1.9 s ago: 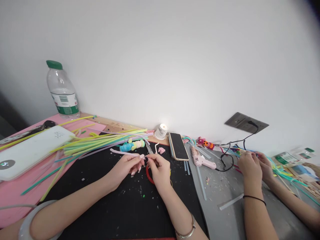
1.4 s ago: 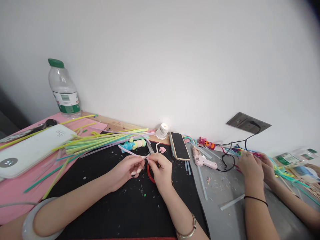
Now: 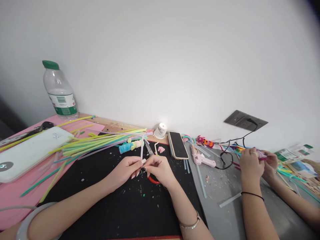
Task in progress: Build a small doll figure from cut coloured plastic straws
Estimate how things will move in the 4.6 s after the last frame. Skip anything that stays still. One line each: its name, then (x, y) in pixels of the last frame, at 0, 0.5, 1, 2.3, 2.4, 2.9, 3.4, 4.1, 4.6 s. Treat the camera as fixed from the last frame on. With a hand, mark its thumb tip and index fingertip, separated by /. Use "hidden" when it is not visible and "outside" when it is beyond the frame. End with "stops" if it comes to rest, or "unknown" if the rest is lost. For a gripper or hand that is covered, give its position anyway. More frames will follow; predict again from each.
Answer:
pale lilac straw: (142, 153) (140, 152) (140, 152) (136, 153) (137, 153) (137, 152) (136, 152) (136, 152) (142, 153)
left hand: (148, 161)/(139, 171) (147, 158)/(140, 169) (147, 158)/(141, 169) (143, 156)/(143, 166) (144, 156)/(143, 165) (145, 154)/(144, 165) (144, 155)/(140, 166) (145, 155)/(140, 166) (147, 159)/(141, 169)
right hand: (142, 167)/(145, 169) (144, 163)/(147, 164) (142, 162)/(147, 164) (142, 162)/(139, 162) (142, 162)/(139, 162) (146, 161)/(141, 162) (146, 160)/(143, 161) (146, 160)/(145, 162) (144, 163)/(144, 165)

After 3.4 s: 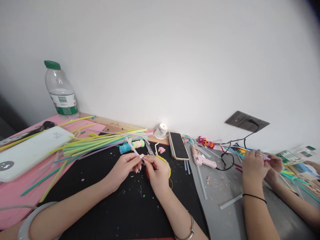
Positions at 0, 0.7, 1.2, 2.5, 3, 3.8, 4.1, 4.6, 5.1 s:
pale lilac straw: (136, 153) (137, 153) (142, 154) (139, 154) (139, 154) (134, 159) stops
right hand: (146, 160)/(143, 162) (147, 161)/(145, 163) (144, 164)/(145, 165) (145, 158)/(146, 159) (148, 156)/(147, 162) (146, 163)/(149, 171) (145, 159)/(141, 165) (212, 148)/(217, 160) (147, 162)/(152, 174)

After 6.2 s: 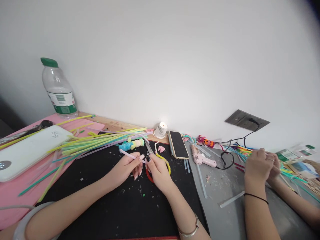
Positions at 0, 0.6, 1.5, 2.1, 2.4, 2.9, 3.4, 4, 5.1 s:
pale lilac straw: (133, 157) (134, 158) (133, 159) (134, 159) (135, 160) (135, 159) (135, 159) (135, 164) (134, 159)
left hand: (146, 156)/(140, 166) (147, 160)/(139, 171) (145, 157)/(138, 168) (145, 158)/(138, 170) (145, 161)/(139, 170) (145, 158)/(137, 169) (145, 159)/(137, 169) (146, 167)/(135, 176) (146, 161)/(137, 170)
right hand: (148, 158)/(149, 168) (146, 165)/(150, 175) (151, 157)/(148, 169) (149, 159)/(151, 167) (149, 155)/(152, 164) (149, 162)/(154, 170) (147, 158)/(150, 166) (144, 174)/(152, 176) (147, 167)/(149, 175)

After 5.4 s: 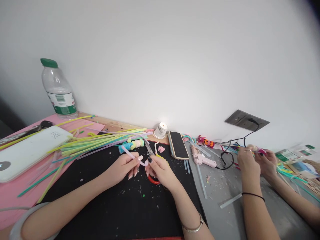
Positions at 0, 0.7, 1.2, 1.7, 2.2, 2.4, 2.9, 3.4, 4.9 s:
pale lilac straw: (134, 157) (134, 157) (134, 157) (134, 157) (138, 157) (143, 154) (149, 152) (150, 154) (143, 146)
left hand: (144, 158)/(136, 168) (144, 156)/(138, 167) (145, 157)/(138, 167) (145, 156)/(138, 167) (146, 158)/(140, 168) (147, 161)/(143, 171) (146, 160)/(140, 172) (147, 160)/(139, 172) (141, 150)/(138, 158)
right hand: (149, 159)/(148, 170) (145, 163)/(145, 162) (147, 162)/(144, 162) (145, 161)/(145, 162) (147, 161)/(152, 172) (149, 159)/(150, 171) (146, 158)/(145, 166) (146, 159)/(141, 162) (154, 162)/(157, 156)

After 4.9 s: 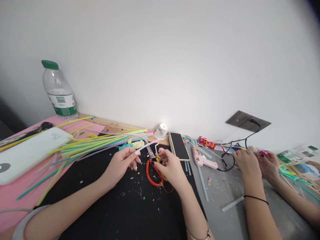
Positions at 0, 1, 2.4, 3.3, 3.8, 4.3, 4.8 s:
pale lilac straw: (143, 147) (136, 139) (144, 150) (139, 161) (144, 170) (144, 170) (144, 176)
red and yellow handled scissors: (155, 161) (161, 158) (157, 165) (162, 162) (166, 151) (163, 156) (158, 158)
left hand: (141, 152)/(138, 159) (132, 144)/(132, 145) (142, 155)/(139, 160) (141, 161)/(142, 165) (141, 162)/(145, 161) (142, 172)/(146, 170) (146, 176)/(146, 179)
right hand: (154, 164)/(157, 157) (159, 167)/(168, 168) (156, 172)/(165, 175) (159, 169)/(161, 169) (167, 160)/(165, 157) (166, 162)/(165, 161) (161, 165)/(159, 161)

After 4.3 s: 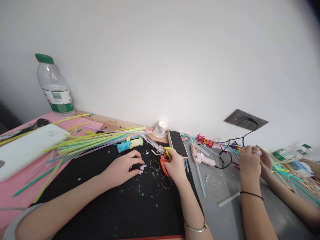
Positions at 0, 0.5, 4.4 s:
pale lilac straw: (142, 167) (142, 173) (137, 153)
red and yellow handled scissors: (162, 153) (157, 156) (151, 155)
left hand: (141, 169)/(145, 167) (145, 173)/(145, 176) (138, 149)/(133, 160)

